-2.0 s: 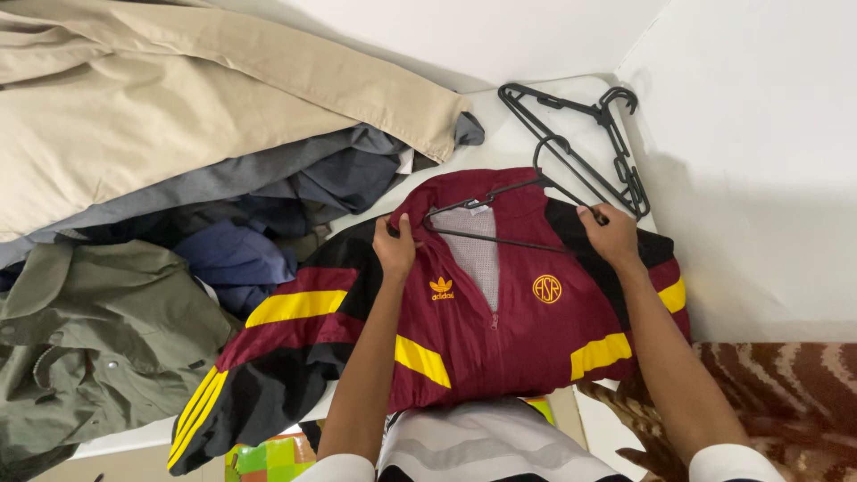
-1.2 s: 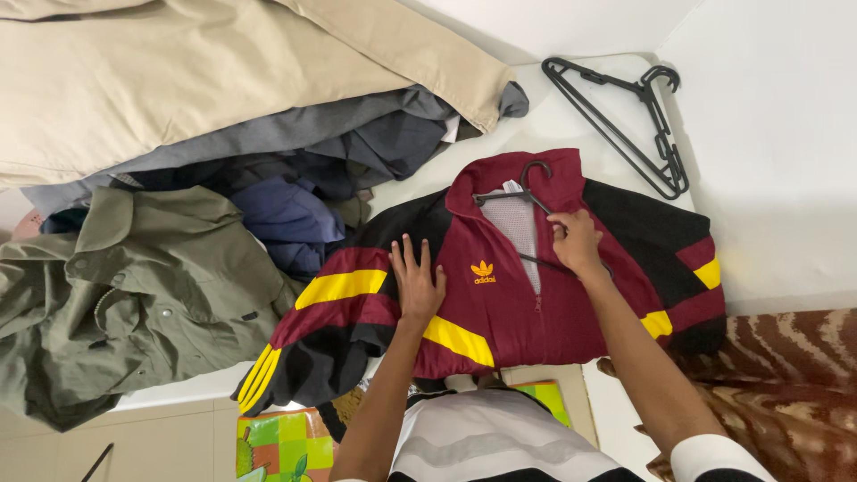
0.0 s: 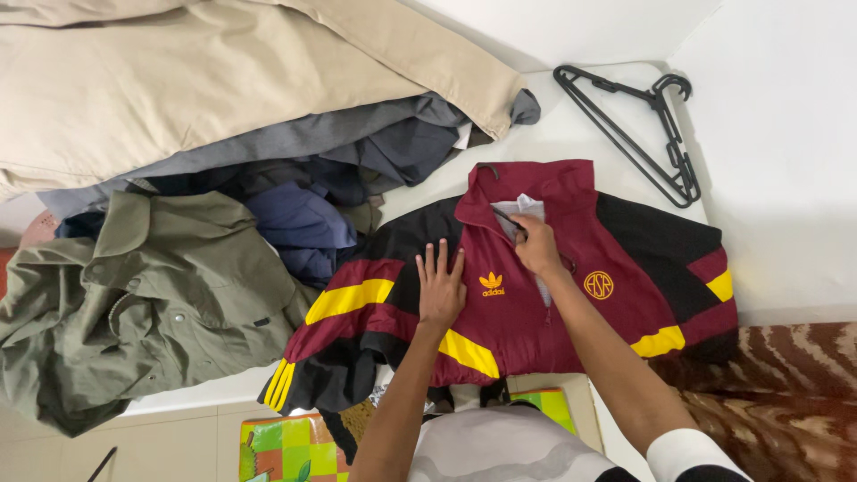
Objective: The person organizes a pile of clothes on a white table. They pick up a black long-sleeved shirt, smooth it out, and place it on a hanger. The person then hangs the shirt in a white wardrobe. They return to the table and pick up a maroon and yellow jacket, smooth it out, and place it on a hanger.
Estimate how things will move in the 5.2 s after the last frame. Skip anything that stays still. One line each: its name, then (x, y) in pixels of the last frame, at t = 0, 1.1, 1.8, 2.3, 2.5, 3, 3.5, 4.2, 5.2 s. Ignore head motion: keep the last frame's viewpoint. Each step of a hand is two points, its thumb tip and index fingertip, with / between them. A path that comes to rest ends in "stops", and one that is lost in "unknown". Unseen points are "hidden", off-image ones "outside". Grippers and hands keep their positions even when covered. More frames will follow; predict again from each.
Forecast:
black plastic hanger: (517, 230) (547, 243) (533, 244) (536, 225) (532, 223) (529, 220) (527, 213) (529, 189) (532, 191)
left hand: (459, 282)/(458, 251) (470, 262)/(462, 252) (459, 268)/(454, 251) (461, 262)/(448, 240) stops
right hand: (520, 232)/(513, 214) (597, 267)/(604, 264) (547, 244)/(540, 231) (554, 231)/(552, 218) (543, 227)/(543, 213) (547, 229)/(533, 204) (543, 215)/(536, 193) (545, 170)/(545, 167) (545, 175)/(543, 161)

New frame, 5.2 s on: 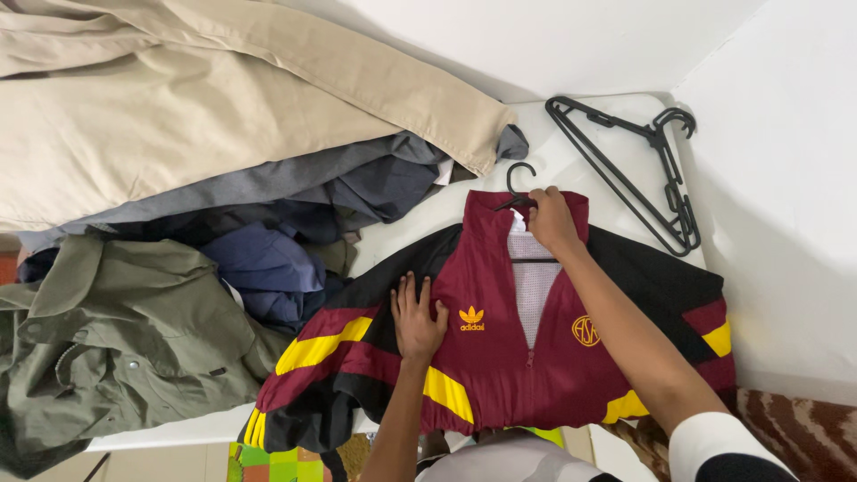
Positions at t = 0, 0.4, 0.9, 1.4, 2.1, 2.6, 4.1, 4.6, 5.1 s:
maroon, black and yellow jacket: (509, 327) (511, 328) (511, 335) (502, 342) (493, 346) (495, 354) stops
black plastic hanger: (522, 221) (503, 250) stops
left hand: (438, 301)/(425, 276) (438, 304)/(424, 277) (436, 339)/(424, 316) (409, 361)/(392, 332) (415, 377)/(404, 346) (451, 385)/(436, 354) (492, 391)/(475, 353) (513, 417)/(474, 352) (511, 395)/(475, 349)
right hand: (533, 209)/(530, 194) (573, 296)/(578, 280) (557, 331)/(568, 309) (551, 340)/(567, 315) (536, 351)/(555, 326) (542, 357)/(558, 331) (505, 398)/(504, 386) (507, 388)/(507, 382) (510, 386)/(509, 380)

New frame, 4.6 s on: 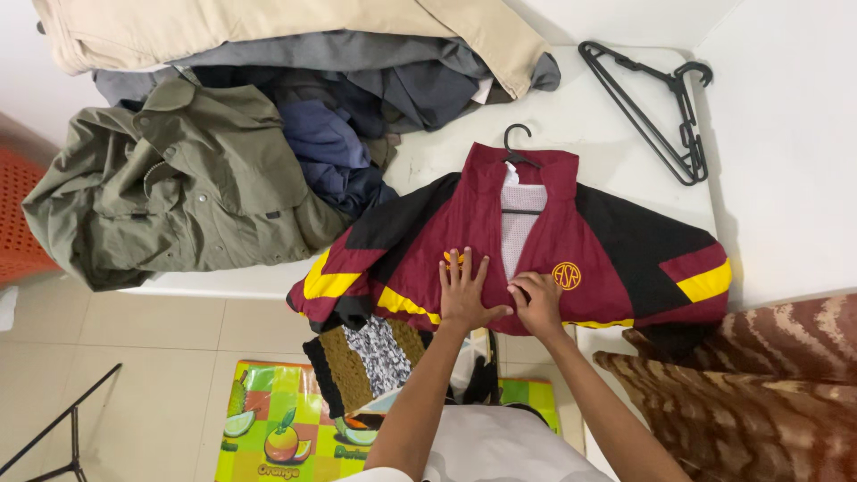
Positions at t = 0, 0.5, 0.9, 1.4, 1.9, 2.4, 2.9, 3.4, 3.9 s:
left hand: (510, 311)/(482, 252) (511, 292)/(484, 250) (513, 302)/(483, 232) (516, 306)/(488, 238) (512, 268)/(480, 208) (518, 278)/(484, 212) (520, 280)/(486, 214) (513, 273)/(489, 223) (463, 245)/(455, 218)
right hand: (509, 286)/(510, 281) (511, 285)/(512, 280) (514, 292)/(511, 285) (514, 240)/(513, 237) (508, 251)/(508, 246) (518, 168)/(517, 168) (517, 208)/(518, 191) (535, 238)/(556, 212) (530, 254)/(554, 229)

